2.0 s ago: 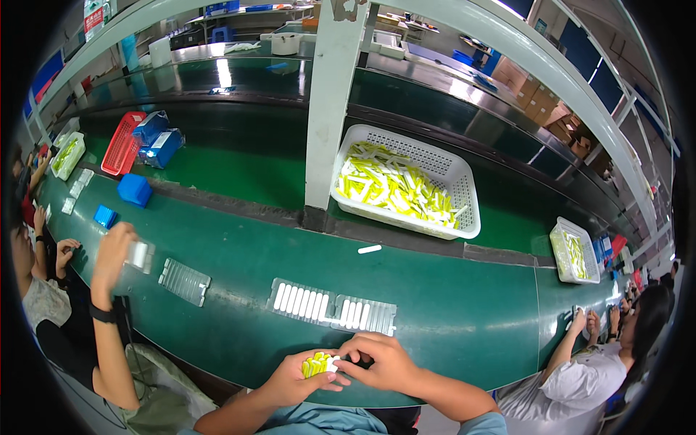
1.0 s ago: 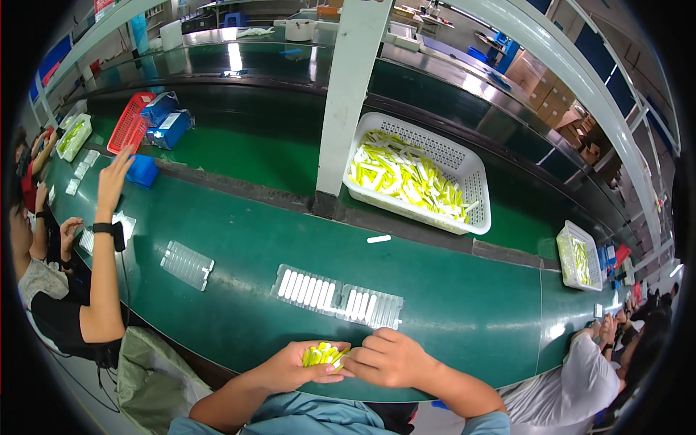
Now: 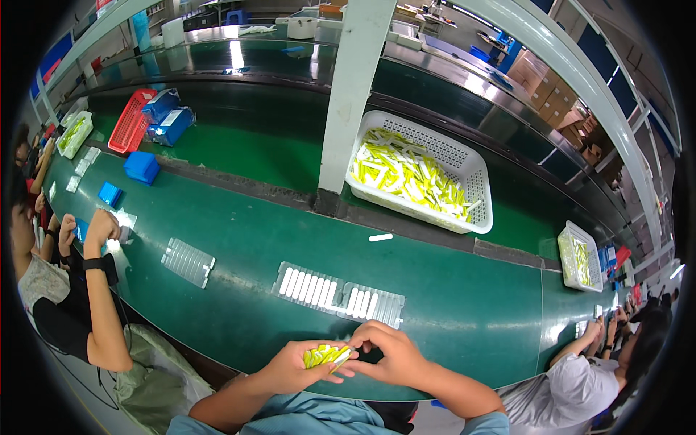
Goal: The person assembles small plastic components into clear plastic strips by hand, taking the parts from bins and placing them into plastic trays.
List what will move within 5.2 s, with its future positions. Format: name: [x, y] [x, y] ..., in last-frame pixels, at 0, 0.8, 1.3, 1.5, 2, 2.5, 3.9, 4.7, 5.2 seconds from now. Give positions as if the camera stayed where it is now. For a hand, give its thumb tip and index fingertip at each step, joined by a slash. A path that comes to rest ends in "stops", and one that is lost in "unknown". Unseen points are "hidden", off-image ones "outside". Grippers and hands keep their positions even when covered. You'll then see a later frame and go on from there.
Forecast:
bunch of yellow and white plastic pieces: [325, 356] [326, 359] [328, 356] [327, 355] [320, 348] [319, 343] [321, 342] [326, 341] [319, 339]
yellow and white plastic piece: hidden hidden hidden hidden [348, 355] [381, 313] [386, 300] [372, 304] [372, 304]
left hand: [335, 365]/[350, 345] [337, 371]/[345, 339] [335, 367]/[346, 348] [336, 365]/[344, 351] [333, 356]/[334, 347] [332, 352]/[334, 345] [331, 348]/[334, 339] [339, 347]/[340, 338] [331, 343]/[332, 334]
right hand: [349, 362]/[351, 346] [351, 362]/[357, 345] [355, 372]/[358, 366] [361, 369]/[363, 361] [356, 358]/[353, 351] [390, 313]/[389, 313] [383, 303]/[384, 295] [355, 341]/[355, 331] [386, 328]/[390, 324]

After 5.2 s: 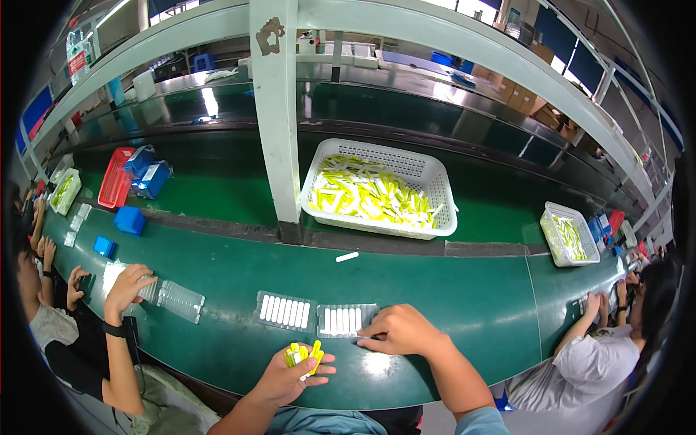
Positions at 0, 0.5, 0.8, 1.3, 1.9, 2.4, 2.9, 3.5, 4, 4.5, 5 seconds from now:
bunch of yellow and white plastic pieces: [302, 357] [312, 361] [314, 358] [323, 348] [320, 342] [322, 346] [328, 343] [353, 343] [263, 295] [157, 323] [161, 301]
clear slotted plastic tray: [285, 311] [285, 311] [285, 311] [285, 311] [285, 311] [285, 311] [285, 311] [285, 311] [285, 311] [285, 311] [216, 280]
clear slotted plastic tray: [347, 320] [347, 320] [347, 320] [347, 320] [347, 320] [347, 320] [347, 320] [347, 320] [350, 321] [339, 315] [266, 291]
yellow and white plastic piece: [346, 320] [346, 320] [346, 320] [346, 320] [346, 320] [346, 320] [346, 320] [346, 320] [347, 321] [336, 314] [264, 291]
yellow and white plastic piece: hidden [349, 327] [365, 313] [367, 310] [360, 317] [360, 317] [360, 317] [360, 317] [360, 320] [345, 316] [268, 293]
yellow and white plastic piece: hidden hidden hidden hidden hidden [341, 342] [369, 317] [371, 312] [370, 320] [363, 318] [288, 295]
left hand: [314, 359]/[315, 351] [325, 365]/[326, 357] [327, 363]/[330, 351] [329, 358]/[335, 329] [333, 351]/[339, 334] [338, 352]/[343, 342] [342, 349]/[349, 334] [341, 346]/[361, 325] [279, 306]/[284, 291] [171, 320]/[170, 318] [168, 300]/[158, 285]
right hand: [365, 339]/[370, 336] [359, 325]/[356, 322] [375, 304]/[372, 306] [368, 312]/[367, 306] [371, 320]/[361, 297] [351, 342]/[349, 336] [380, 311]/[378, 310] [373, 315]/[372, 304] [370, 336]/[366, 300] [355, 337]/[356, 303] [279, 312]/[284, 279]

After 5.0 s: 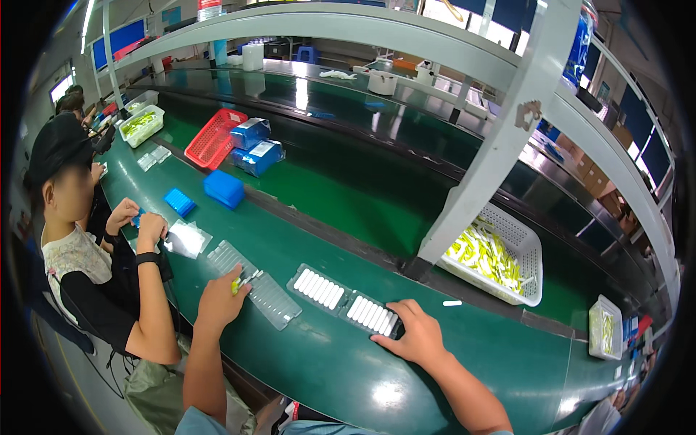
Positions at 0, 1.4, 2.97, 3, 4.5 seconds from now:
bunch of yellow and white plastic pieces: [236, 285] hidden [392, 341] [393, 341] [379, 319]
clear slotted plastic tray: [319, 288] [259, 250] [259, 250] [259, 250] hidden
clear slotted plastic tray: [372, 315] [308, 275] stops
clear slotted plastic tray: [274, 301] [395, 347] [474, 355] stops
clear slotted plastic tray: [229, 261] hidden [421, 335] [422, 335] [428, 340]
left hand: [246, 287]/[238, 267] [437, 375]/[432, 372] [403, 351]/[410, 342] [403, 353]/[411, 345] [393, 329]/[396, 314]
right hand: [376, 338]/[391, 308] [427, 382]/[439, 352] [423, 344]/[424, 328] [421, 342]/[421, 329] [410, 367]/[413, 356]

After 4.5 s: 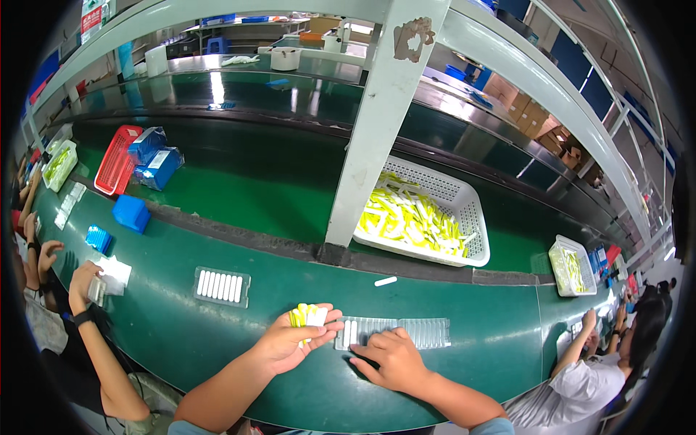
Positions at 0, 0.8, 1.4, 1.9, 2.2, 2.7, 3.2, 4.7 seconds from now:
bunch of yellow and white plastic pieces: [308, 318] [325, 342] [320, 344] [318, 339] [321, 340] [316, 333] [316, 331] [309, 328]
left hand: [324, 326]/[326, 307] [346, 357]/[350, 325] [344, 374]/[335, 329] [347, 374]/[329, 332] [349, 370]/[332, 334] [329, 332]/[335, 334] [331, 335]/[333, 331] [327, 335]/[327, 329]
right hand: [357, 361]/[356, 348] [344, 349]/[343, 345] [331, 355]/[330, 354] [328, 355]/[327, 349] [327, 354]/[329, 352] [343, 339]/[346, 334] [343, 337]/[343, 334] [350, 337]/[355, 332]

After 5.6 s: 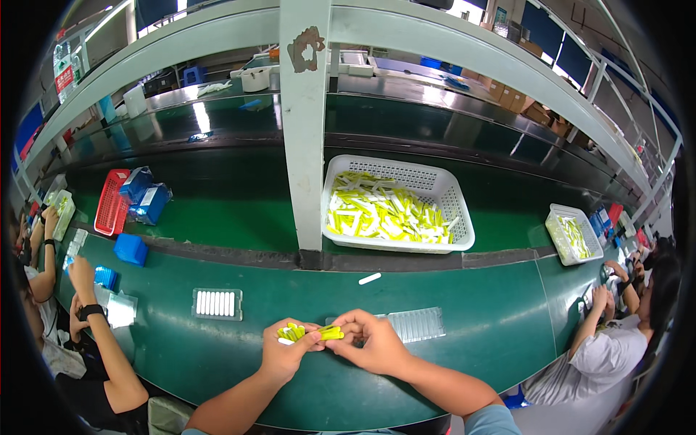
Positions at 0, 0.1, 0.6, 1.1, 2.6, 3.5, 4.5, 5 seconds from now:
bunch of yellow and white plastic pieces: [298, 333] [298, 336] [315, 336] [320, 342] [303, 327] [307, 330] [320, 347] [324, 349]
yellow and white plastic piece: hidden hidden hidden hidden [348, 312] [349, 327] stops
left hand: [315, 333]/[311, 329] [318, 335]/[314, 331] [326, 343]/[325, 340] [329, 349]/[336, 341] [317, 331]/[322, 330] [323, 334]/[327, 334] [337, 348]/[347, 354] [335, 345]/[342, 350]
right hand: [332, 343]/[336, 328] [335, 340]/[337, 329] [342, 337]/[339, 326] [344, 343]/[334, 328] [366, 313]/[363, 314] [358, 353]/[355, 341] [349, 349]/[348, 343] [352, 350]/[345, 346]

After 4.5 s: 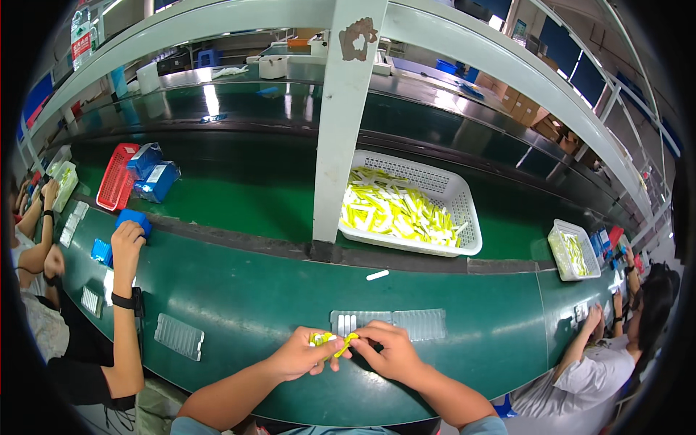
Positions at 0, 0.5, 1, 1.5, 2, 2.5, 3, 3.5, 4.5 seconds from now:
yellow and white plastic piece: hidden hidden hidden hidden hidden hidden [349, 348] [392, 309] [361, 327]
left hand: [342, 343]/[350, 349] [340, 339]/[346, 345] [339, 342]/[349, 349] [341, 355]/[352, 352] [338, 349]/[350, 352] [336, 351]/[347, 356] [338, 349]/[349, 353] [331, 334]/[343, 338] [328, 324]/[343, 330]
right hand: [354, 344]/[353, 338] [357, 345]/[350, 340] [355, 346]/[351, 342] [360, 342]/[357, 336] [355, 350]/[352, 342] [350, 354]/[347, 344] [363, 341]/[361, 337] [408, 305]/[403, 303] [364, 325]/[362, 309]

